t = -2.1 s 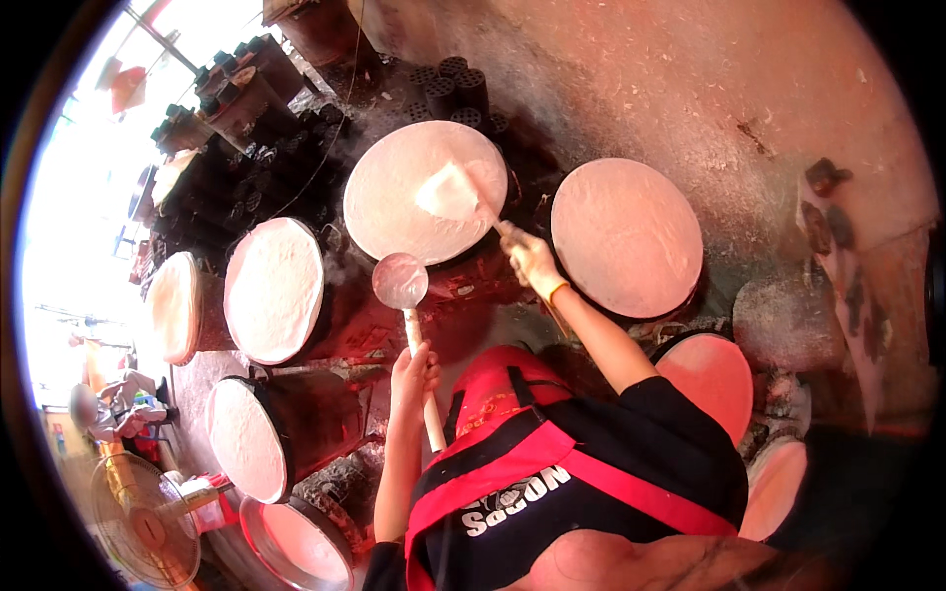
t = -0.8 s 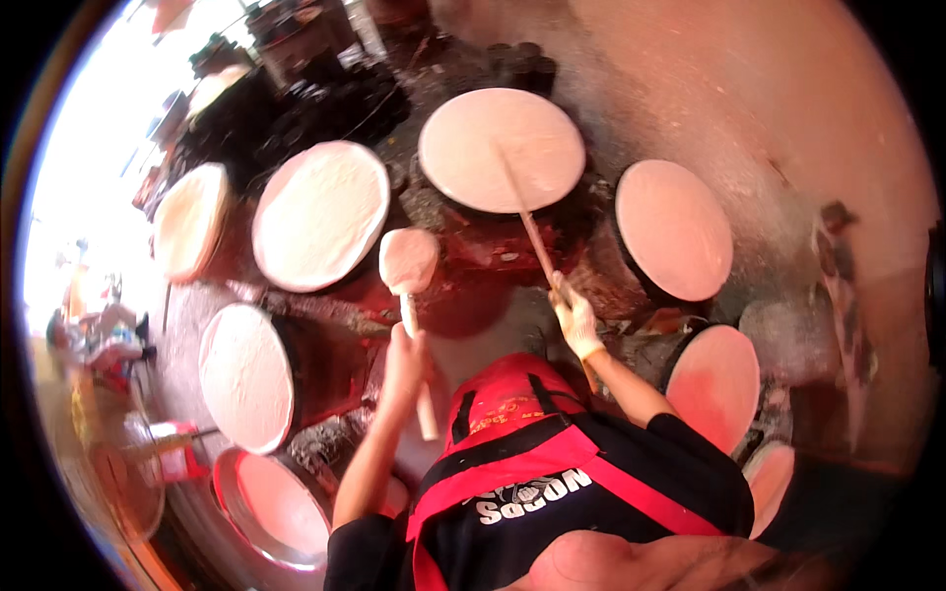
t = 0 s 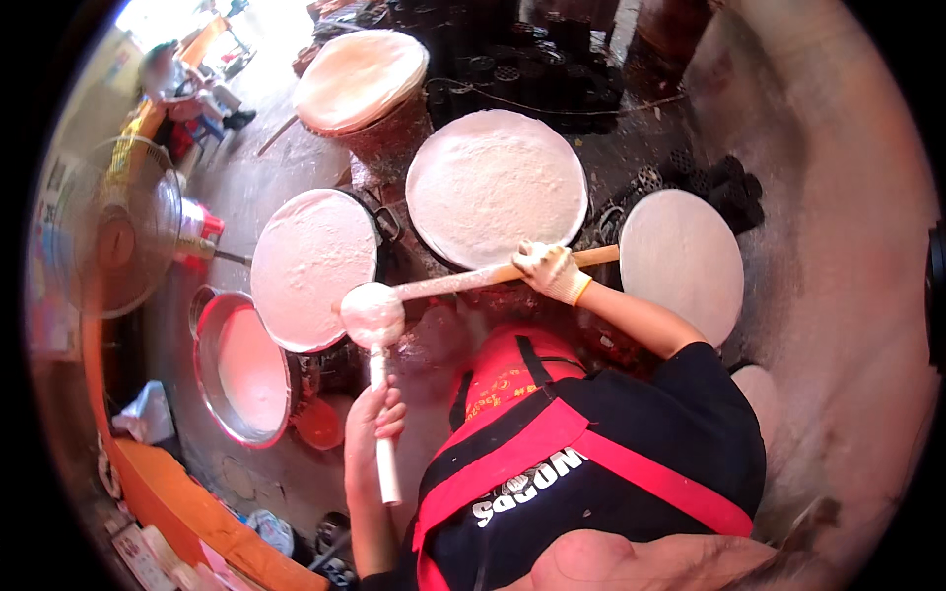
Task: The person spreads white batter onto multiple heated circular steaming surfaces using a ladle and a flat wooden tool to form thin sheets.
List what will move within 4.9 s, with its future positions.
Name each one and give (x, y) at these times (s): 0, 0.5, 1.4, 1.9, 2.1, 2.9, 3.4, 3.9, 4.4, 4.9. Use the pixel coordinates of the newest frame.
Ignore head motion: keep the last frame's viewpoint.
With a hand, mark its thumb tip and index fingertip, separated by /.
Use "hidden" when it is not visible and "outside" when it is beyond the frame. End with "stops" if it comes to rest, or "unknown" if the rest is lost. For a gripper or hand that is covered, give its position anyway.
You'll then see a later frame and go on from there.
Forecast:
metal ladle with white handle: (378, 358) (338, 339) (269, 202) (482, 136) (539, 159) (462, 162) (403, 283) (417, 305) (442, 346) (441, 374)
long flat wooden spreader: (480, 278) (408, 1) (455, 62) (530, 150) (613, 209) (566, 240) (539, 211) (523, 217) (523, 212) (544, 218)
thin round white sheet: (495, 189) (419, 81) (366, 76) stops
left hand: (378, 385)/(391, 379) (335, 368)/(352, 356) (267, 225)/(276, 221) (462, 171)/(458, 155) (516, 190)/(510, 178) (456, 188)/(458, 181) (420, 313)/(422, 333) (406, 331)/(425, 328) (461, 361)/(462, 363) (458, 389)/(464, 388)
right hand: (526, 270)/(526, 264) (370, 33)/(378, 29) (441, 72)/(449, 77) (606, 214)/(588, 179) (641, 262)/(632, 243) (564, 257)/(569, 246) (544, 220)/(538, 221) (532, 228)/(526, 219) (544, 228)/(531, 219) (560, 219)/(545, 215)

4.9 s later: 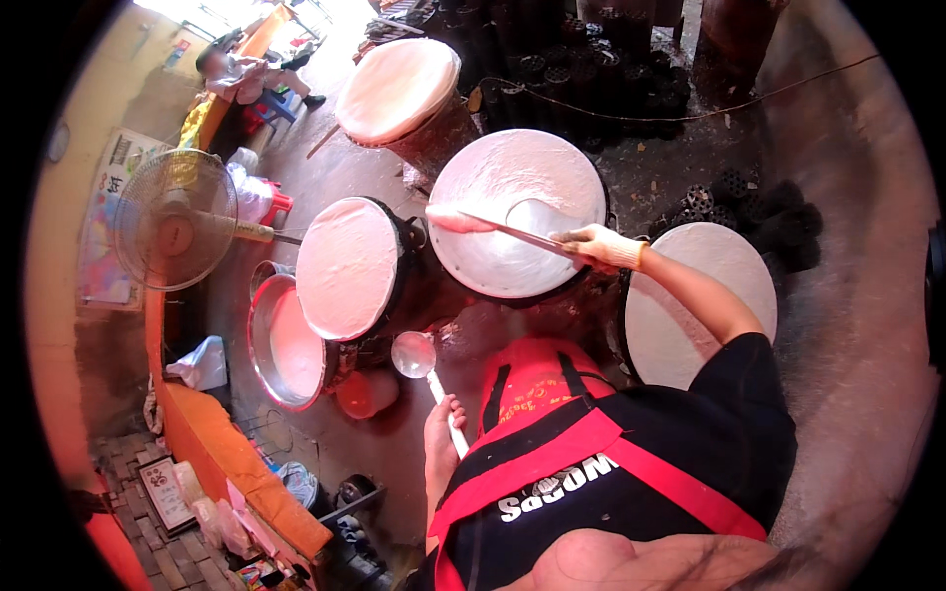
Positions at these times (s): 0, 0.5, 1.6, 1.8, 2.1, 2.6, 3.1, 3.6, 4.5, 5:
metal ladle with white handle: (433, 381) (430, 376) (360, 394) (369, 393) (390, 381) (439, 365) (434, 357) (436, 352) (478, 273) (431, 322)
long flat wooden spreader: (550, 245) (564, 285) (476, 306) (507, 309) (499, 322) (568, 296) (560, 248) (577, 287) (510, 315) (515, 312)
left hand: (446, 398)/(452, 398) (438, 393)/(444, 394) (365, 413)/(371, 413) (374, 410)/(379, 411) (394, 402)/(400, 401) (443, 389)/(449, 387) (441, 385)/(443, 387) (443, 381)/(444, 381) (497, 291)/(494, 286) (432, 330)/(437, 336)
right hand: (564, 248)/(555, 240) (601, 305)/(589, 294) (468, 312)/(476, 299) (503, 315)/(508, 304) (500, 343)/(503, 325) (576, 324)/(577, 304) (561, 267)/(567, 251) (563, 303)/(572, 291) (516, 340)/(517, 325) (539, 350)/(548, 331)

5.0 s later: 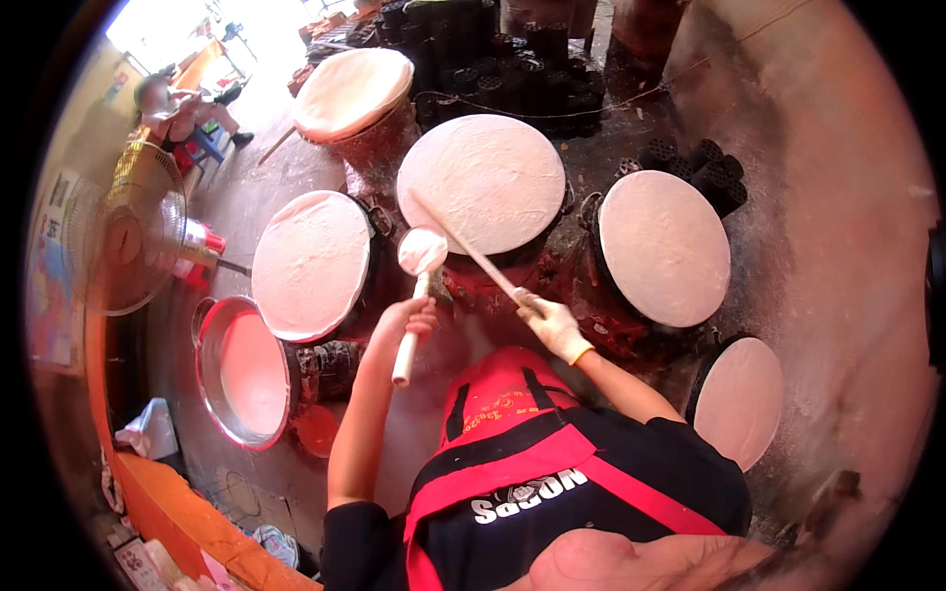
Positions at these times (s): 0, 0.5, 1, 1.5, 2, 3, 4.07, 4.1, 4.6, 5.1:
metal ladle with white handle: (421, 287) (361, 420) (283, 425) (256, 368) (245, 340) (300, 234) (275, 411) (277, 411) (297, 413) (307, 429)
long flat wooden spreader: (495, 275) (375, 293) (276, 331) (323, 0) (421, 75) (374, 281) (336, 295) (333, 294) (336, 270) (334, 241)
thin round white sheet: (310, 266) (310, 266) (310, 266) (289, 86) (351, 94) stops
left hand: (423, 295)/(430, 299) (367, 433)/(376, 427) (292, 432)/(296, 431) (264, 377)/(268, 375) (248, 359)/(258, 348) (302, 258)/(297, 254) (276, 416)/(296, 423) (277, 416)/(298, 422) (301, 417)/(317, 412) (310, 430)/(324, 422)
right hand: (527, 304)/(530, 288) (441, 334)/(432, 305) (302, 313)/(309, 306) (302, 5)/(314, 7) (409, 87)/(414, 92) (384, 329)/(390, 311) (336, 301)/(339, 287) (330, 299)/(333, 285) (340, 275)/(339, 268) (346, 241)/(343, 236)

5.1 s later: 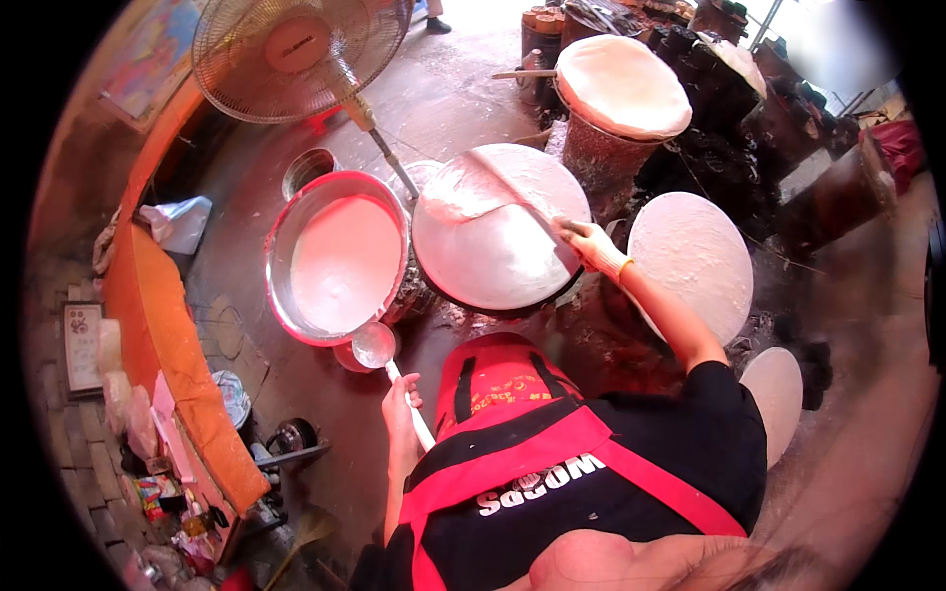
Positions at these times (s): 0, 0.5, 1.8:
metal ladle with white handle: (393, 374) (403, 409) (298, 419)
long flat wooden spreader: (547, 222) (522, 252) (421, 247)
left hand: (397, 377)/(415, 377) (408, 416)/(424, 415) (311, 431)/(322, 431)
right hand: (562, 233)/(555, 222) (555, 261)/(541, 254) (406, 258)/(407, 258)

